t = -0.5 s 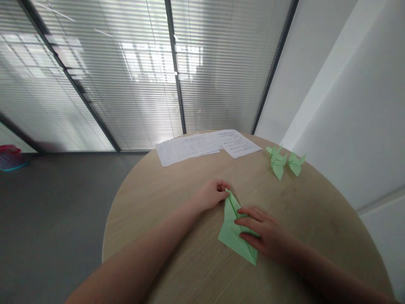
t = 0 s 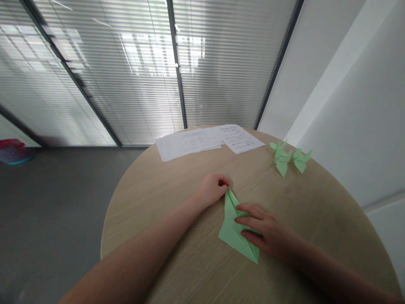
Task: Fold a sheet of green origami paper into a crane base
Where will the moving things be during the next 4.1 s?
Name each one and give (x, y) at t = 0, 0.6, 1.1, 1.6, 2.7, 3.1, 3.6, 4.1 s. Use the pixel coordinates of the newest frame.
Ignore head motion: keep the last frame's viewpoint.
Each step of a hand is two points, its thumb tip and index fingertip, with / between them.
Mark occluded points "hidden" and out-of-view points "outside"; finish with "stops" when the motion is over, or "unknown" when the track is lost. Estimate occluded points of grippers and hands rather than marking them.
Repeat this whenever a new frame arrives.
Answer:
left hand: (224, 189)/(229, 188) (224, 206)/(228, 202) (226, 217)/(230, 202) (227, 217)/(229, 200) (226, 217)/(230, 200) (228, 203)/(231, 194) (227, 203)/(226, 190) (221, 195)/(220, 186)

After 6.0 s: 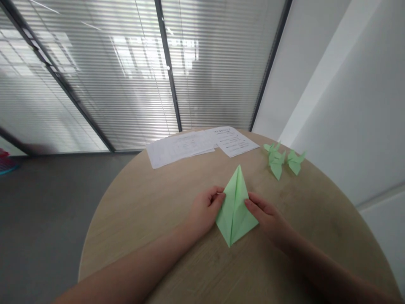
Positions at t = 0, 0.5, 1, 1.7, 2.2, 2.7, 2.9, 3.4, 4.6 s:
partly folded green origami paper: (235, 209) (232, 210) (228, 219) (232, 236) (236, 242) (239, 242) (239, 241) (239, 239) (255, 201)
left hand: (225, 194)/(231, 195) (224, 195)/(226, 191) (223, 195)/(225, 190) (226, 215)/(232, 203) (229, 218)/(233, 201) (231, 220)/(235, 201) (231, 220)/(235, 201) (230, 212)/(234, 202) (230, 220)/(236, 224)
right hand: (241, 200)/(233, 199) (239, 203)/(230, 203) (237, 211)/(225, 210) (243, 208)/(241, 210) (243, 213)/(236, 200) (243, 212)/(234, 199) (243, 213)/(233, 199) (244, 212)/(235, 201) (251, 222)/(237, 227)

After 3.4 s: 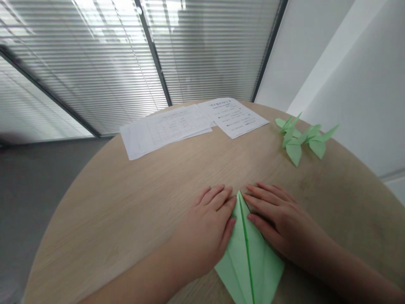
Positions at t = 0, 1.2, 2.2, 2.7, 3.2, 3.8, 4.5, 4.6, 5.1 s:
partly folded green origami paper: (248, 253) (271, 203) (262, 199) (263, 198) (263, 199) (259, 208) (262, 213) (261, 211) (263, 215)
left hand: (235, 218)/(239, 200) (236, 232)/(244, 234) (238, 240)/(241, 255) (231, 236)/(247, 250) (235, 248)/(244, 259) (232, 250)/(245, 263) (246, 241)/(253, 232) (244, 236)/(252, 232) (248, 236)/(256, 233)
right hand: (252, 213)/(240, 198) (264, 231)/(245, 238) (248, 230)/(250, 241) (247, 231)/(249, 239) (247, 230)/(249, 240) (251, 221)/(243, 197) (264, 212)/(251, 194) (262, 212)/(250, 194) (268, 216)/(255, 210)

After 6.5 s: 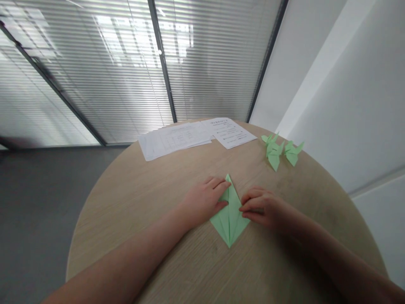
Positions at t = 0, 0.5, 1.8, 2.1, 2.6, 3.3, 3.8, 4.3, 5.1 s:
partly folded green origami paper: (229, 214) (228, 215) (230, 216) (230, 215) (230, 217) (229, 219) (228, 218) (232, 213) (230, 222)
left hand: (226, 203)/(230, 189) (225, 201)/(230, 196) (218, 230)/(225, 207) (218, 235)/(223, 212) (222, 234)/(225, 213) (224, 261)/(231, 241) (219, 262)/(230, 251) (228, 258)/(236, 236) (219, 212)/(227, 207)
right hand: (242, 214)/(240, 215) (240, 200)/(233, 200) (237, 193)/(231, 180) (235, 194)/(231, 180) (233, 205)/(222, 200) (225, 204)/(222, 188) (225, 204)/(222, 188) (242, 202)/(234, 194) (235, 204)/(227, 197)

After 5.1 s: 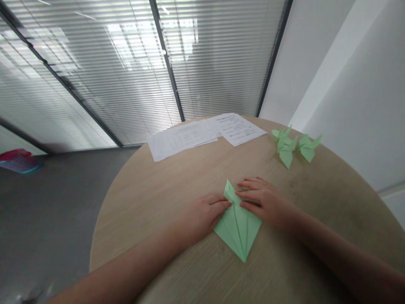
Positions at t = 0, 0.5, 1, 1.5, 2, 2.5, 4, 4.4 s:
partly folded green origami paper: (237, 221) (236, 221) (236, 221) (236, 222) (237, 220) (236, 221) (241, 213) (238, 199)
left hand: (225, 212)/(235, 207) (229, 202)/(231, 191) (229, 200)/(234, 188) (232, 201)/(233, 184) (238, 214)/(234, 183) (237, 210)/(230, 184) (225, 206)/(222, 206) (214, 189)/(214, 186)
right hand: (243, 203)/(235, 195) (241, 201)/(233, 193) (241, 200)/(233, 194) (248, 219)/(245, 219) (249, 253)/(243, 255) (250, 223)/(248, 207) (250, 212)/(247, 180) (254, 203)/(249, 203)

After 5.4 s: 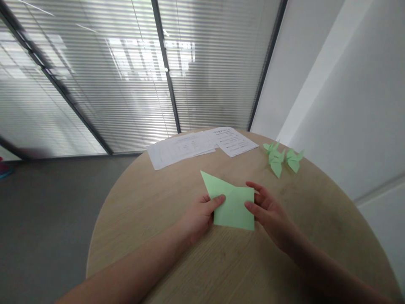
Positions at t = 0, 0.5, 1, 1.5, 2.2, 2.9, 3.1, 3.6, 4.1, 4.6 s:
partly folded green origami paper: (231, 204) (244, 222) (245, 231) (245, 232) (247, 231) (247, 233) (248, 233) (248, 231) (248, 231) (244, 230)
left hand: (227, 196)/(232, 199) (218, 199)/(220, 193) (229, 229)/(237, 223) (231, 227)/(238, 220) (230, 227)/(241, 222) (233, 228)/(241, 223) (238, 225)/(240, 225) (238, 225)/(237, 225) (236, 222)/(235, 226) (232, 229)/(239, 221)
right hand: (244, 201)/(242, 185) (245, 214)/(243, 215) (247, 212)/(244, 217) (245, 217)/(244, 227) (248, 214)/(244, 218) (249, 216)/(246, 224) (249, 217)/(248, 226) (273, 230)/(273, 239) (274, 238)/(267, 243) (260, 250)/(251, 246)

